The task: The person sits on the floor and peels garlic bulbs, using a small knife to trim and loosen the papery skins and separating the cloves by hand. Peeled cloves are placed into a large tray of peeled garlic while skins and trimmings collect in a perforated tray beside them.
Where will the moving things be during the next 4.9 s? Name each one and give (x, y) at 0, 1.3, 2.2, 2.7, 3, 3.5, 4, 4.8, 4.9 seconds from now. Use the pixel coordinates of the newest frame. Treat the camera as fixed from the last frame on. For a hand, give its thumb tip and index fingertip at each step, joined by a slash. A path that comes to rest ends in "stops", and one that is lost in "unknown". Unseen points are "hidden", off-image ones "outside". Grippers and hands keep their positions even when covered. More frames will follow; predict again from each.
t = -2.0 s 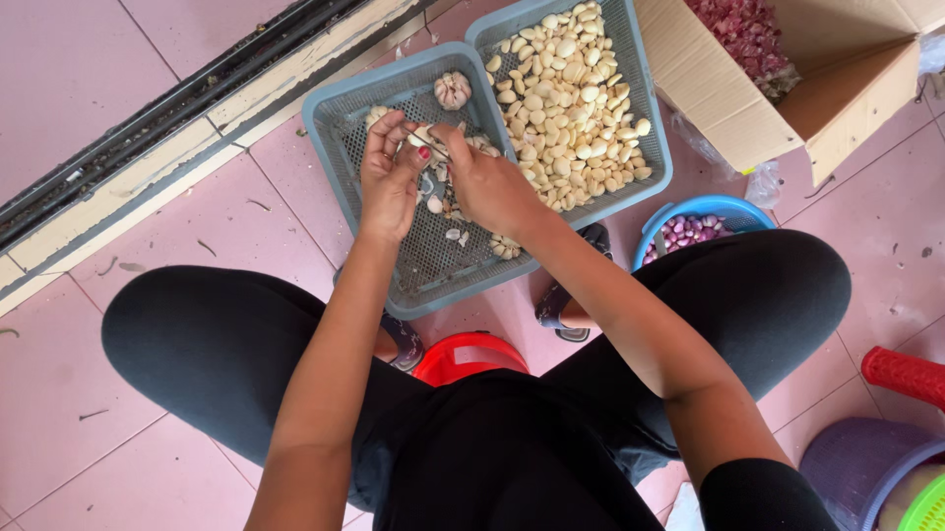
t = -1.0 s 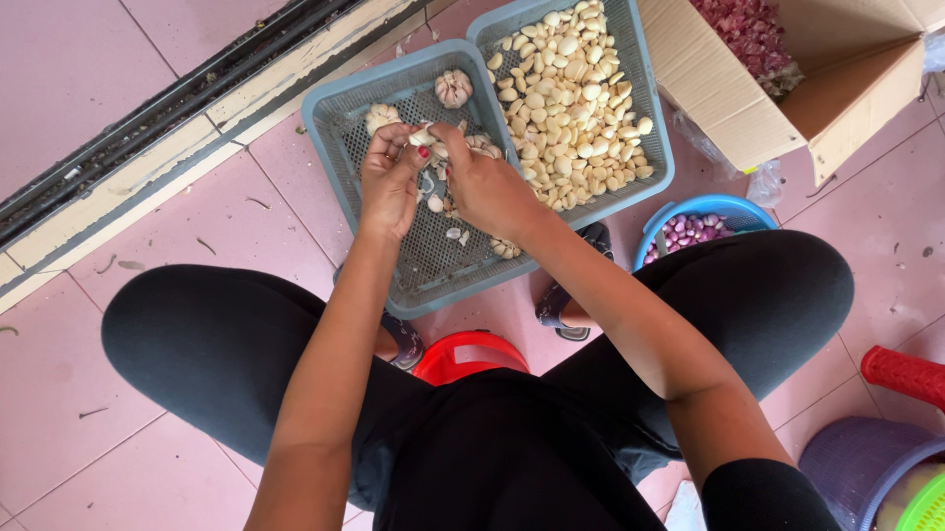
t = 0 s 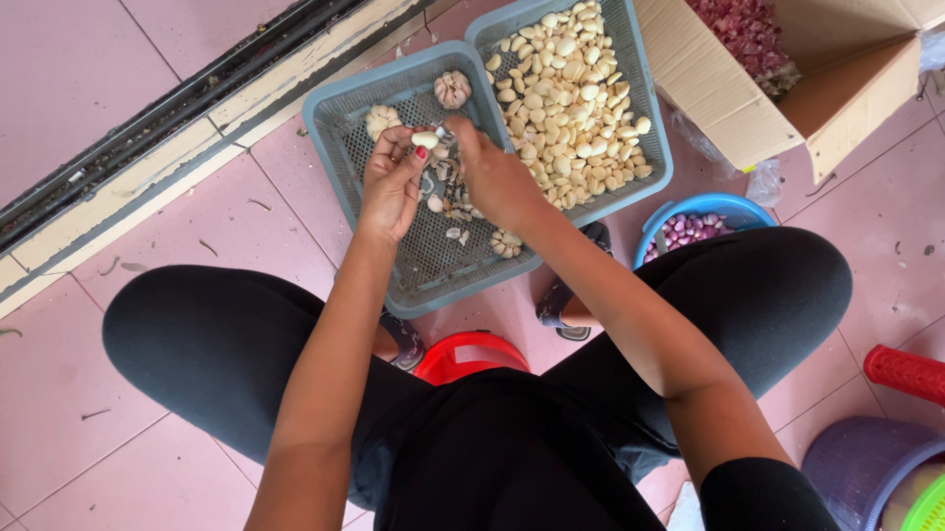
small knife with brown handle: (450, 140) (493, 125) (587, 87) (511, 123) (501, 125) (501, 131) (497, 112) (476, 125) (476, 127)
garlic clove: (425, 139) (445, 132) hidden hidden hidden hidden hidden hidden hidden
garlic clove: hidden hidden (452, 195) (455, 155) (469, 137) stops
left hand: (422, 151)/(412, 135) (445, 141)/(444, 118) (458, 196)/(450, 183) (458, 159)/(452, 149) (467, 154)/(462, 130) (476, 146)/(472, 127) (472, 145)/(471, 118) (467, 151)/(463, 132) (466, 152)/(462, 138)
right hand: (465, 161)/(456, 125) (479, 134)/(485, 128) (573, 118)/(595, 91) (519, 150)/(511, 146) (482, 144)/(482, 144) (491, 146)/(488, 134) (491, 136)/(497, 130) (483, 158)/(485, 129) (483, 159)/(487, 132)

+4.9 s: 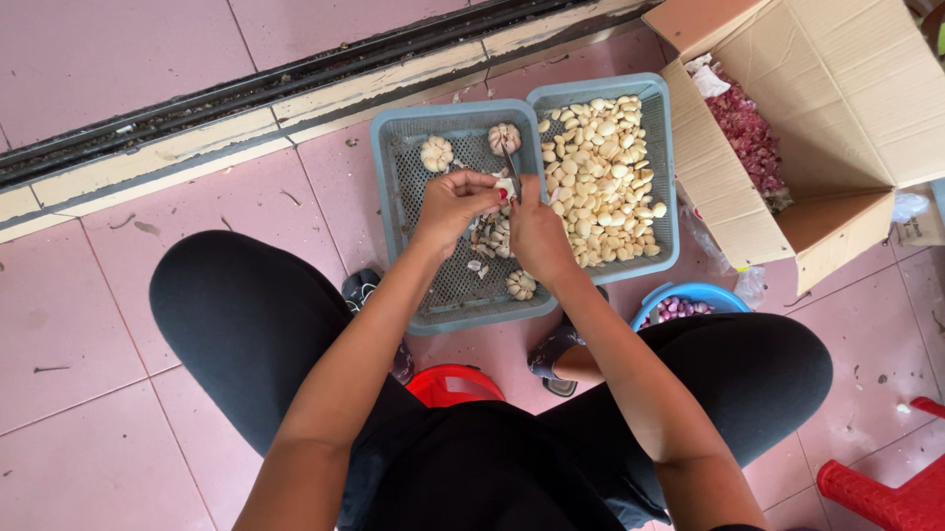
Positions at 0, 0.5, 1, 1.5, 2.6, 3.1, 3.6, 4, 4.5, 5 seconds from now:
small knife with brown handle: (512, 176) (517, 180) (526, 185) (516, 179) (507, 183) (498, 182) (493, 191) (520, 175) (499, 187) (523, 174)
garlic clove: (505, 186) (507, 193) (507, 187) (497, 193) (486, 180) (486, 185) stops
left hand: (497, 195)/(496, 182) (510, 203)/(505, 195) (497, 194)/(499, 178) (486, 187)/(494, 180) (473, 179)/(475, 170) (479, 184)/(481, 175) (478, 185)/(480, 177) (483, 192)/(490, 175) (477, 195)/(489, 174) (491, 198)/(494, 180)
right hand: (512, 206)/(521, 183) (516, 212)/(526, 193) (515, 208)/(516, 189) (512, 216)/(514, 198) (505, 202)/(514, 180) (500, 210)/(504, 179) (494, 216)/(499, 189) (518, 197)/(528, 173) (501, 212)/(506, 183) (526, 199)/(532, 171)

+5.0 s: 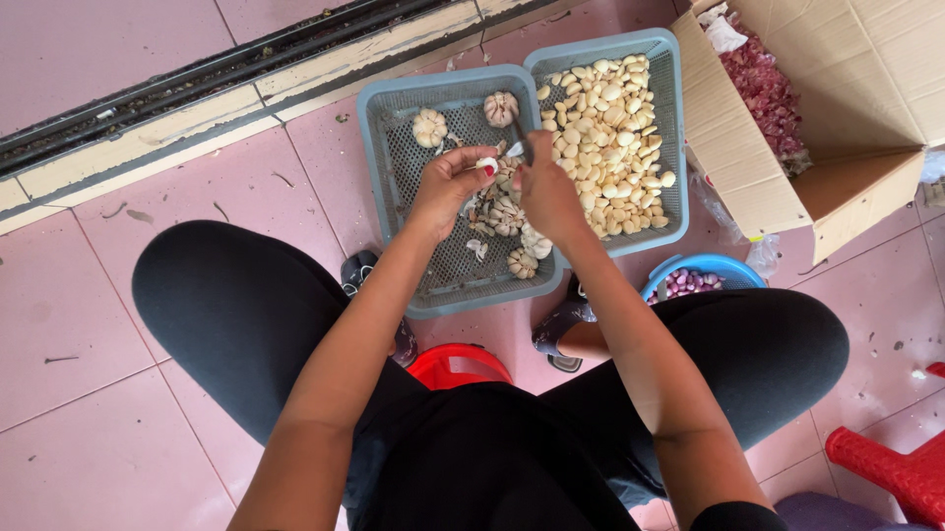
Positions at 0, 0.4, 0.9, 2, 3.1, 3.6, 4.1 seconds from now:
small knife with brown handle: (523, 145) (524, 152) (524, 146) (514, 140) (511, 143) (493, 155) (515, 152)
left hand: (490, 172)/(493, 152) (492, 175)/(493, 144) (486, 161)/(489, 143) (484, 158)/(484, 137) (480, 160)/(478, 148) (472, 157)/(481, 146) (483, 168)/(487, 150)
right hand: (526, 171)/(532, 141) (518, 172)/(524, 162) (510, 162)/(508, 151) (509, 162)/(520, 140) (511, 168)/(520, 142) (499, 181)/(501, 148) (516, 178)/(523, 146)

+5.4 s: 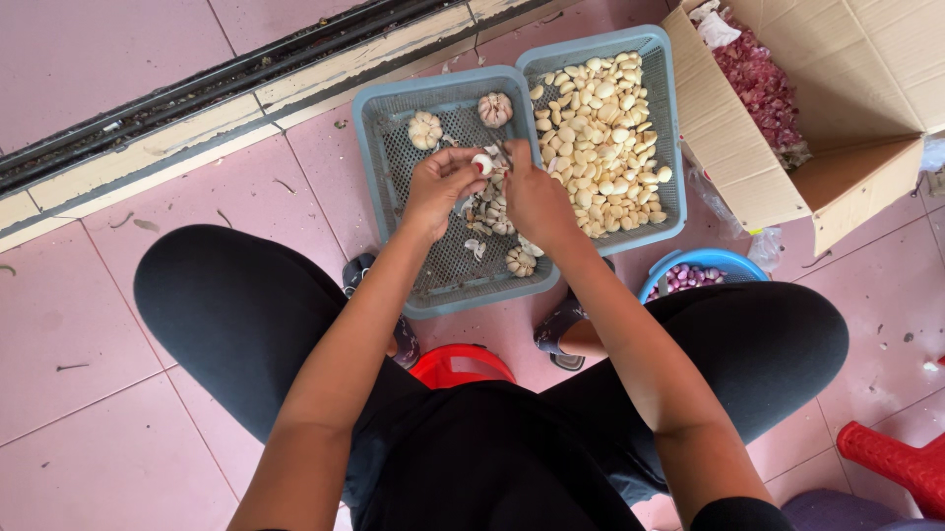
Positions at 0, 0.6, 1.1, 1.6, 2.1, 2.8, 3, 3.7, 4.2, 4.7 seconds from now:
left hand: (479, 168)/(481, 154) (478, 169)/(466, 157) (479, 169)/(468, 158) (471, 162)/(471, 147) (475, 165)/(472, 152) (468, 157)/(463, 146) (475, 160)/(469, 151) (470, 159)/(470, 153) (470, 162)/(468, 154) (471, 163)/(463, 147)

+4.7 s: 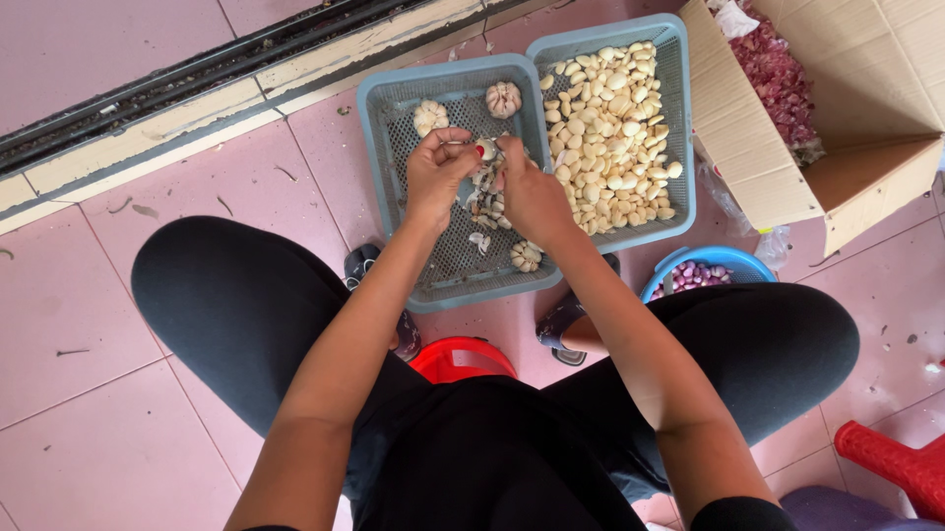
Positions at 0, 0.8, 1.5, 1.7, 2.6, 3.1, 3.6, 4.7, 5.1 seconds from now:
left hand: (477, 153)/(469, 137) (480, 150)/(473, 140) (481, 150)/(469, 143) (478, 149)/(469, 141) (491, 156)/(490, 141) (485, 152)/(486, 137) (479, 148)/(480, 127) (477, 148)/(475, 133) (473, 146)/(478, 138)

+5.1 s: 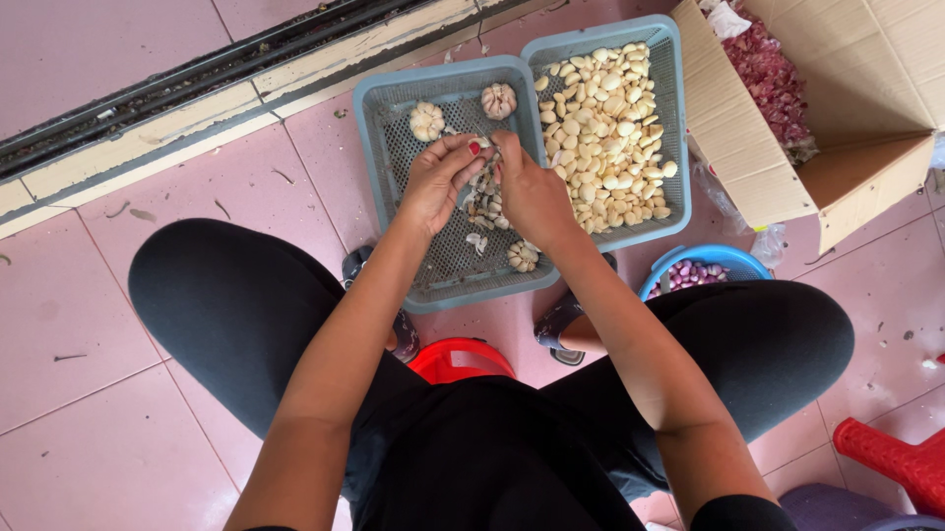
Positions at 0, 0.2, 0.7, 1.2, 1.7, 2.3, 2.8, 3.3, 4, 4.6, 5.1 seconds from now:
small knife with brown handle: (495, 149) (501, 147) (512, 136) (511, 141) (523, 141) (490, 150) (497, 148) (514, 140) (528, 136) (526, 144) (504, 146)
garlic clove: (480, 145) (478, 143) (490, 148) (492, 152) (491, 154) (483, 146) (485, 146) (489, 146) (499, 154) (490, 143) (493, 147)
left hand: (469, 148)/(475, 140) (470, 145)/(475, 136) (485, 159)/(483, 140) (488, 164)/(488, 142) (486, 156)/(492, 134) stops
right hand: (502, 173)/(500, 140) (512, 174)/(507, 138) (503, 154)/(508, 138) (503, 155)/(517, 145) (520, 154)/(531, 135) (497, 173)/(501, 136) (497, 174)/(504, 139) (517, 167)/(519, 135) (507, 164)/(516, 152) (513, 159)/(519, 144) (509, 170)/(511, 137)

